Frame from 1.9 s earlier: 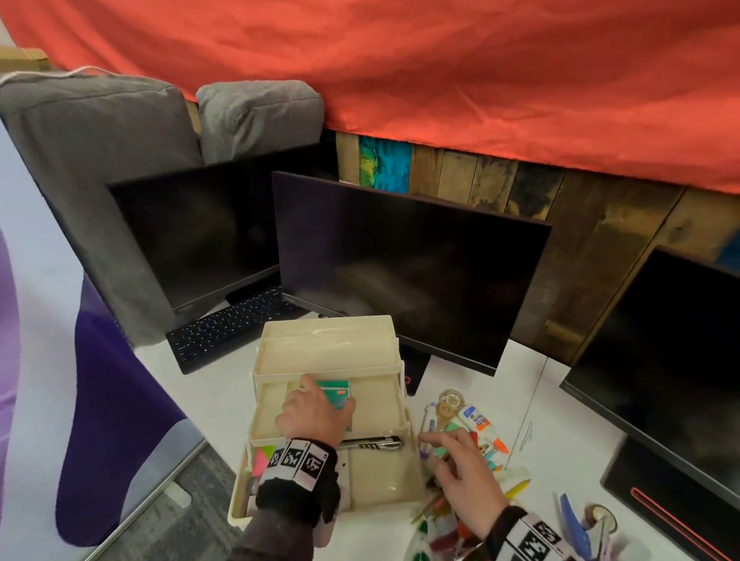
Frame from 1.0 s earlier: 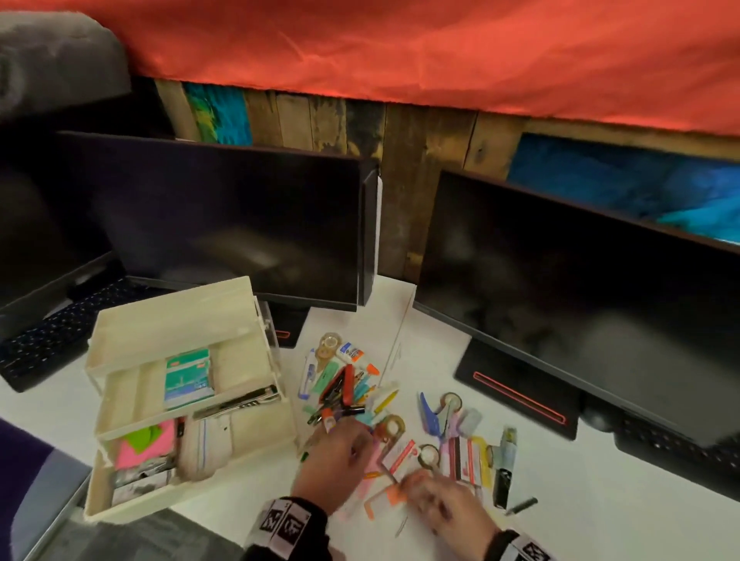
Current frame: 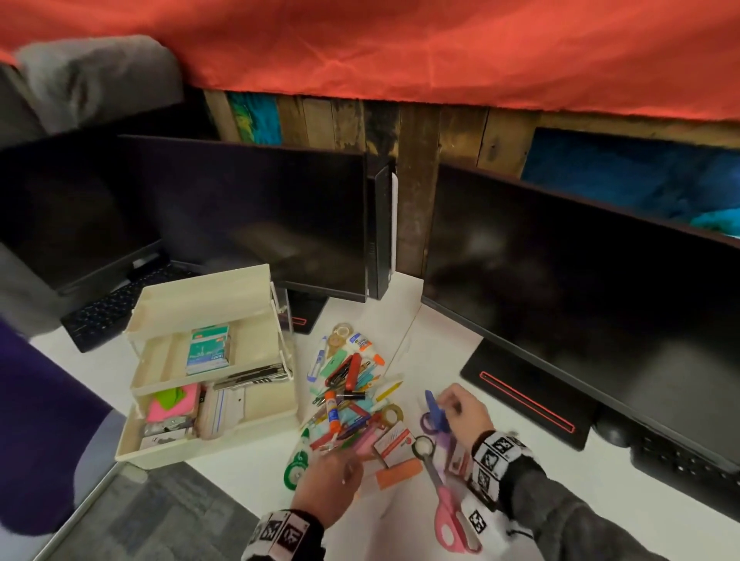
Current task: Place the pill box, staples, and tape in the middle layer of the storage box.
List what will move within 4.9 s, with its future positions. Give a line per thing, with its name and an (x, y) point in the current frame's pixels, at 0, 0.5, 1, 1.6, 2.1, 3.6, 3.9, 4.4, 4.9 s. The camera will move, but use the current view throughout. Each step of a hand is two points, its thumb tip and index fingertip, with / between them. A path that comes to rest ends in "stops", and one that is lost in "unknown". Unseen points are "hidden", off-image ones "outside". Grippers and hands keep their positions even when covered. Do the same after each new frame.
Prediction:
red stapler: (354, 370) (353, 368) (355, 360) (252, 399) (260, 389) (254, 406) (257, 402) (255, 400) (252, 397)
blue stapler: (435, 411) (438, 407) (436, 397) (347, 373) (247, 388) (222, 398) stops
left hand: (361, 457)/(362, 464) (352, 381)/(349, 380) (350, 360)/(341, 371) (238, 407)/(231, 419) (256, 394)/(248, 403) (241, 397)/(250, 393) (259, 403)/(260, 378) (251, 377)/(255, 377) (267, 392)/(275, 382)
right hand: (452, 408)/(437, 406) (431, 413)/(439, 409) (430, 409)/(441, 411) (347, 381)/(349, 384) (250, 397)/(259, 391) (273, 385)/(267, 392) (264, 373)/(260, 375) (287, 384)/(281, 382) (280, 381)/(272, 379)

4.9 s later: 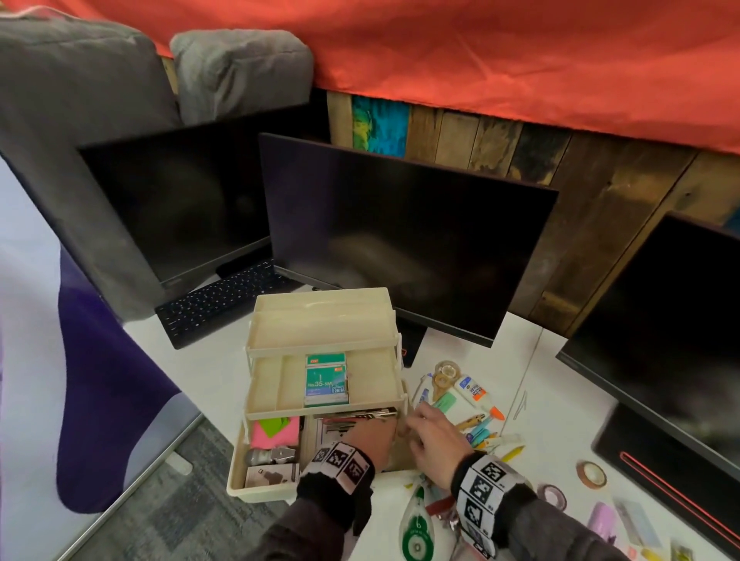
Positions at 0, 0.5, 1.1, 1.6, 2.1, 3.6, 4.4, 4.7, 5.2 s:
red stapler: (362, 438) (359, 434) (387, 432) (385, 447) (385, 447) (385, 447) hidden hidden hidden
brown correction tape dispenser: (445, 376) (445, 376) (445, 376) (445, 376) (451, 366) (359, 459) (374, 422) (377, 429) (383, 441)
green correction tape dispenser: (417, 534) (417, 534) (417, 534) (417, 534) hidden (417, 547) (392, 449) (388, 446) (365, 437)
left hand: (385, 438)/(390, 425) (350, 430)/(344, 417) (372, 441)/(388, 421) (457, 432)/(455, 439) (458, 387)/(454, 368) (376, 476)/(366, 445) (376, 437)/(378, 412) (367, 440)/(386, 424) (375, 438)/(372, 420)
right hand: (411, 433)/(398, 427) (395, 451)/(382, 440) (429, 444)/(405, 434) (506, 520)/(473, 510) outside/(555, 559) (418, 559)/(403, 524) (377, 461)/(374, 436) (375, 456)/(370, 429) (381, 453)/(377, 450)

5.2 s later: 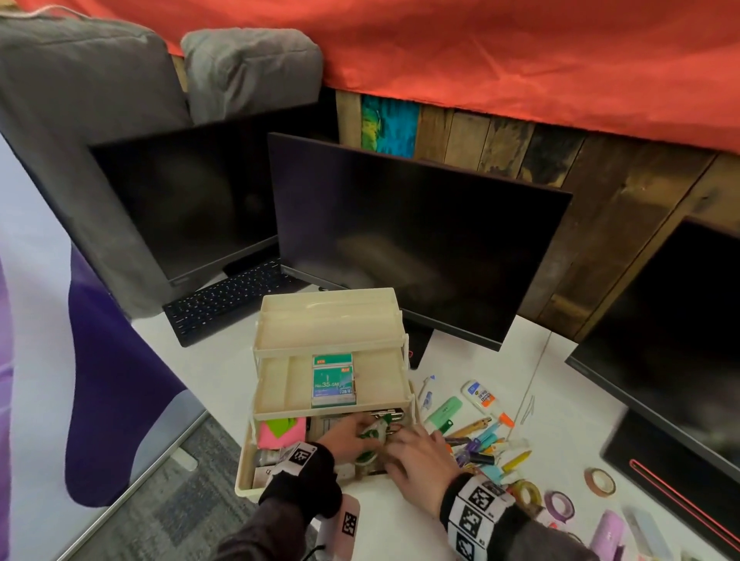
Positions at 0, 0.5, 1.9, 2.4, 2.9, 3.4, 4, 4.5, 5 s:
green correction tape dispenser: (371, 440) (387, 433) (368, 435) stops
white glue bottle with orange cap: (486, 401) (486, 401) (505, 392) (587, 502) (523, 474) (359, 425) (375, 419) (387, 414) (387, 414)
white and blue glue pen: (427, 393) (427, 393) (427, 393) (435, 385) (446, 375) (301, 481) (314, 473) (323, 456) (380, 445)
left hand: (381, 441)/(378, 422) (375, 439)/(396, 424) (459, 419)/(463, 408) (466, 423)/(449, 407) (467, 405)/(461, 388) (298, 511)/(310, 506) (315, 486)/(330, 479) (321, 466)/(330, 449) (382, 456)/(385, 428)
right hand: (387, 457)/(383, 453) (421, 474)/(407, 466) (509, 402)/(513, 393) (565, 518)/(569, 496) (516, 472)/(494, 482) (354, 419)/(352, 428) (362, 414)/(363, 422) (389, 429)/(385, 415) (571, 493)/(553, 481)

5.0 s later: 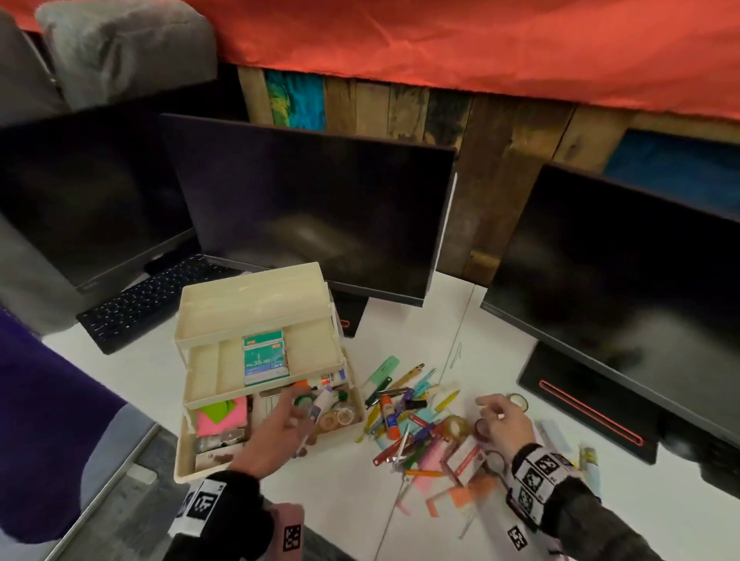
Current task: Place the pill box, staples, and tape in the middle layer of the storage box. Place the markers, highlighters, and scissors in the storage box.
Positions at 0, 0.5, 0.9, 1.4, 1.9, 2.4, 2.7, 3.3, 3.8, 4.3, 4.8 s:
white and blue glue pen: (318, 409) (364, 426) (437, 434) (354, 423) (183, 425) (180, 429) (192, 424) (287, 403) (288, 403) hidden hidden
gray marker with black cap: (590, 468) (590, 468) (607, 483) (553, 414) (267, 424) (249, 430) (252, 430) hidden hidden hidden hidden
left hand: (315, 416)/(316, 391) (374, 430)/(379, 406) (430, 441)/(434, 421) (346, 430)/(355, 411) (177, 441)/(181, 414) (175, 448)/(182, 421) (189, 438)/(193, 416) (267, 418)/(278, 395) (283, 404)/(292, 390) (265, 413)/(281, 394) (275, 404)/(274, 376)
right hand: (489, 417)/(473, 409) (474, 439)/(456, 424) (597, 507)/(611, 485) (552, 433)/(556, 419) (269, 424)/(265, 417) (260, 431)/(242, 436) (270, 419)/(261, 415) (309, 426)/(301, 425) (296, 410)/(277, 395) (297, 395)/(286, 382) (302, 399)/(289, 387)

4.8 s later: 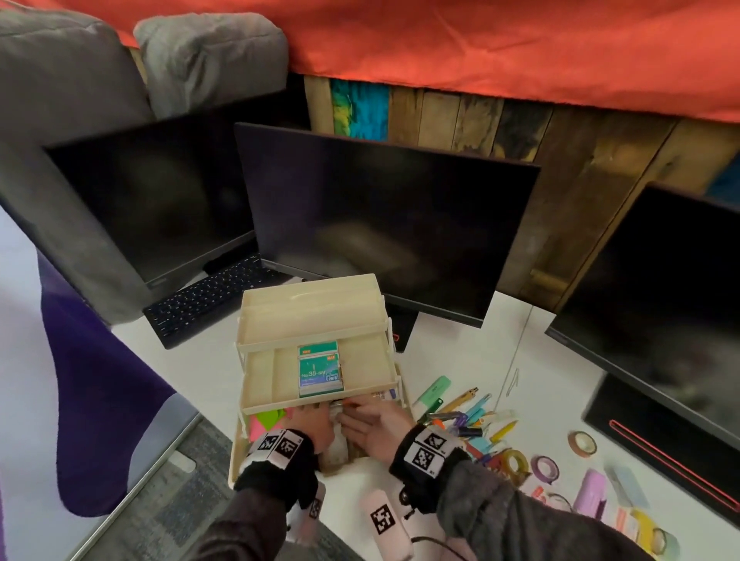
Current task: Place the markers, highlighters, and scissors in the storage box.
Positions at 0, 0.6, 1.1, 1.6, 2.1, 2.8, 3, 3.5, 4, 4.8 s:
small red and white box: (539, 508) (539, 508) (539, 508) (541, 500) (457, 440) (336, 424) (341, 421) (335, 417) (325, 411) (325, 411)
small red and white box: (615, 533) (615, 533) (615, 533) (613, 527) (571, 465) (420, 417) (410, 422) (360, 413) (328, 424) (327, 435)
left hand: (327, 417)/(325, 387) (376, 413)/(371, 414) (531, 520)/(534, 536) (548, 519)/(520, 465) (472, 453)/(462, 430) (319, 437)/(324, 422) (315, 430)/(332, 403) (310, 426)/(327, 409) (338, 464)/(335, 453) (332, 464)/(320, 470)
right hand: (356, 416)/(343, 402) (469, 467)/(452, 445) outside/(663, 558) (623, 556)/(621, 503) (571, 474)/(562, 453) (420, 418)/(407, 412) (408, 424)/(400, 417) (342, 421)/(357, 402) (304, 443)/(329, 428) (328, 465)/(331, 425)

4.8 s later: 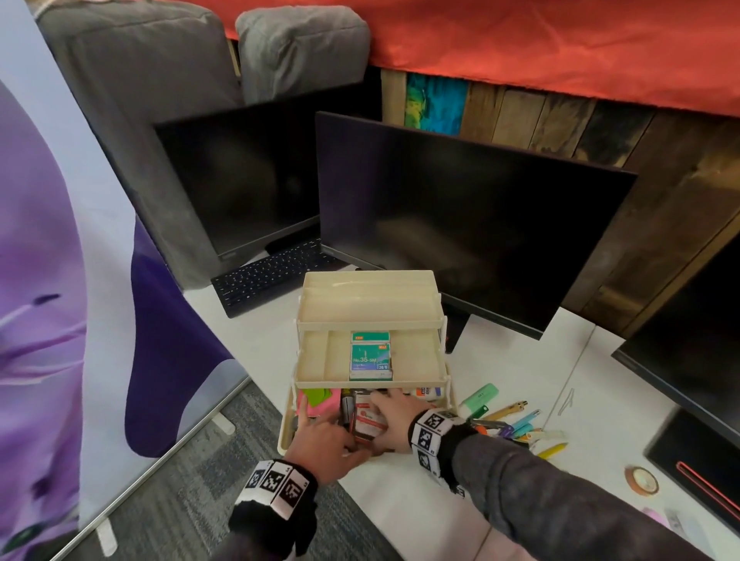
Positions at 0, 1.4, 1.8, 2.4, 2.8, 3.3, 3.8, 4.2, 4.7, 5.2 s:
orange highlighter: (565, 555) (565, 555) (565, 555) (565, 555) (570, 554) (566, 538) (430, 375) (404, 340) (420, 314) (396, 310)
yellow highlighter: outside outside outside outside outside (669, 529) (657, 482) (498, 367) (456, 273) (403, 263)
pink highlighter: (648, 535) (648, 535) (648, 535) (648, 535) (648, 535) (636, 516) (624, 496) (488, 388) (449, 294) (401, 284)
left hand: (373, 449)/(360, 453) (373, 434)/(368, 440) (416, 423)/(407, 429) (591, 556)/outside outside/(574, 538) (566, 552)/(558, 523) (439, 384)/(423, 385) (407, 345)/(399, 338) (404, 310)/(406, 304) (356, 283)/(363, 278)
right hand: (369, 449)/(374, 412) (380, 433)/(380, 416) (483, 465)/(472, 450) outside outside (645, 532)/(659, 544) (608, 476)/(608, 498) (482, 374)/(475, 391) (442, 280)/(447, 297) (390, 277)/(395, 284)

